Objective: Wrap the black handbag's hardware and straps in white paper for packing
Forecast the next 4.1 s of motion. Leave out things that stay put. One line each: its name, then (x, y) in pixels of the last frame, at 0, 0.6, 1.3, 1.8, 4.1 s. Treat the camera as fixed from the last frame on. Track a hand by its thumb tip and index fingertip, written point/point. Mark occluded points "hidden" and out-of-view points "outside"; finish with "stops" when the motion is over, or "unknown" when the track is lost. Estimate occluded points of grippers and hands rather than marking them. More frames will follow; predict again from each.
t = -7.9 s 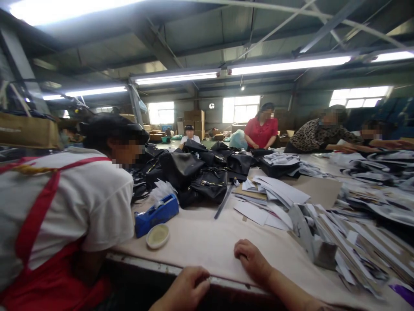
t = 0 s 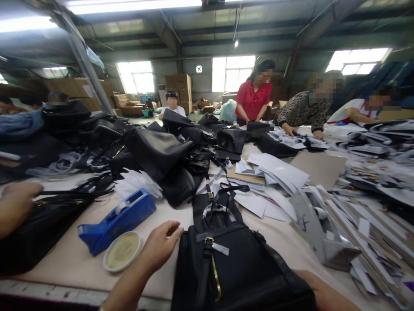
black handbag with gold zipper: (236, 266) (229, 253) (236, 268) (239, 281) (248, 289)
left hand: (185, 229)/(184, 229) (217, 191)/(216, 210) (199, 219)/(198, 213) (188, 251)/(186, 237) (210, 273)/(206, 261)
right hand: (285, 293)/(281, 292) (272, 252)/(267, 253) (276, 258)/(270, 256) (278, 262)/(271, 259) unknown

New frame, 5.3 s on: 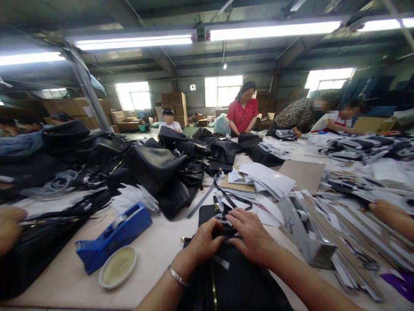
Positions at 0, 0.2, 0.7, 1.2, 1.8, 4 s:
black handbag with gold zipper: (234, 275) (235, 282) (235, 293) (229, 290) (221, 290) (203, 254)
left hand: (220, 238)/(222, 230) (218, 246)/(225, 235) (214, 242)/(221, 229) (211, 242)/(218, 233) (209, 287)/(200, 270) (177, 262)/(188, 264)
right hand: (235, 236)/(229, 221) (235, 241)/(238, 240) (245, 242)/(247, 246) (239, 235)/(239, 225) (225, 178)/(221, 178) (187, 201)/(191, 201)

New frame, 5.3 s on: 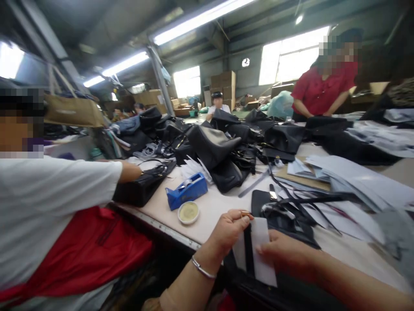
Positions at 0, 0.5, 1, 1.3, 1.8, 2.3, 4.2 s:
black handbag with gold zipper: (285, 240) (271, 224) (290, 255) (290, 259) (288, 261) (285, 263) (281, 251)
white wrapping paper sheet: (257, 249) (253, 236) (258, 248) (261, 248) (260, 241) (264, 243) (256, 230)
left hand: (251, 218)/(256, 219) (248, 256)/(247, 244) (247, 229)/(247, 243) (255, 229)/(261, 236) (250, 214)/(261, 227) (259, 222)/(265, 233) unknown

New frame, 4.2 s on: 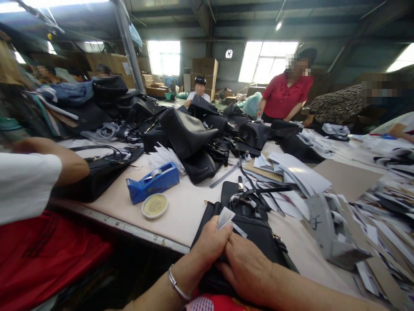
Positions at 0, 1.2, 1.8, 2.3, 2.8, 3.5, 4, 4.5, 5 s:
black handbag with gold zipper: (245, 240) (251, 246) (252, 247) (252, 248) (246, 261) (245, 262) (244, 258) (247, 262) (250, 262)
white wrapping paper sheet: (224, 223) (235, 223) (236, 224) (237, 225) (241, 229) (243, 228) (241, 226) (236, 235) (230, 237)
right hand: (221, 267)/(212, 242) (264, 217)/(261, 222) (366, 237)/(368, 242) (351, 265)/(360, 279) (240, 231)/(244, 246) (242, 227)/(251, 246) (245, 234)/(243, 244) (241, 229)/(244, 231) (240, 230)/(238, 232)

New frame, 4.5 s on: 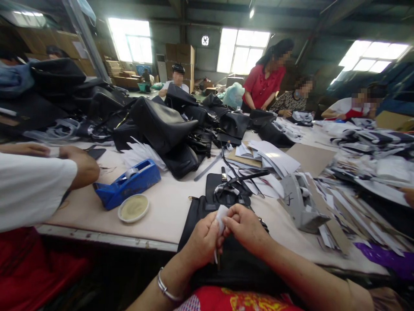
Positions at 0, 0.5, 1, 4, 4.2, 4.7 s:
black handbag with gold zipper: (232, 249) (234, 248) (231, 249) (235, 238) (231, 250) (228, 250)
left hand: (221, 219)/(228, 220) (215, 214)/(225, 216) (214, 238)/(218, 235) (213, 239)/(214, 245) (211, 241)/(212, 250) (214, 243)/(216, 230)
right hand: (224, 218)/(227, 220) (223, 219)/(221, 222) (222, 216)/(224, 219) (255, 228)/(255, 235) (217, 235)/(220, 246) (217, 237)/(221, 250)

